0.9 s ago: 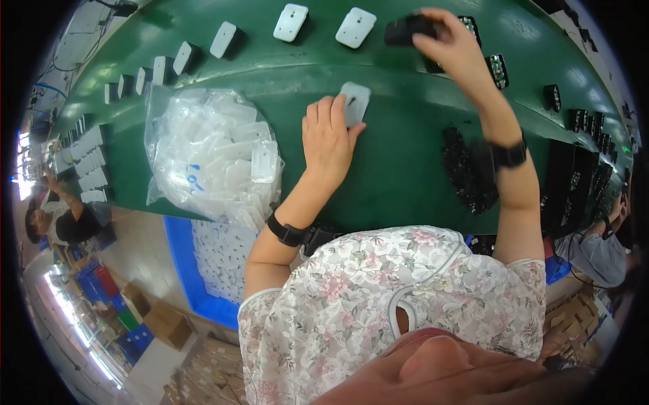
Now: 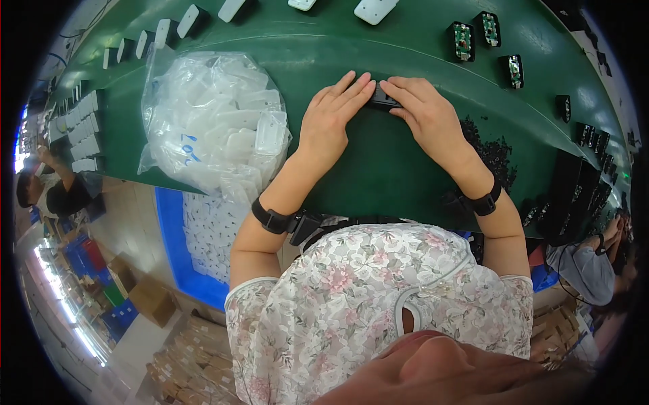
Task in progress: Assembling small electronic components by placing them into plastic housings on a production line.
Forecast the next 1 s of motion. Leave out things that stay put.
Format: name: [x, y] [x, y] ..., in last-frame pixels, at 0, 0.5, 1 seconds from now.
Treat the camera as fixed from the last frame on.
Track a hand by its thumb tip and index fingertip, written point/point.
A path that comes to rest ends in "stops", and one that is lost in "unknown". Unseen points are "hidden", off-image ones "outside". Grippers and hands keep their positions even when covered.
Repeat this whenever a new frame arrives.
black plastic housing: [382, 94] [383, 71] hidden
left hand: [343, 108]/[371, 84] [373, 87]/[369, 65] [344, 52]/[335, 42]
right hand: [398, 110]/[387, 83] [402, 86]/[393, 53] [403, 79]/[402, 37]

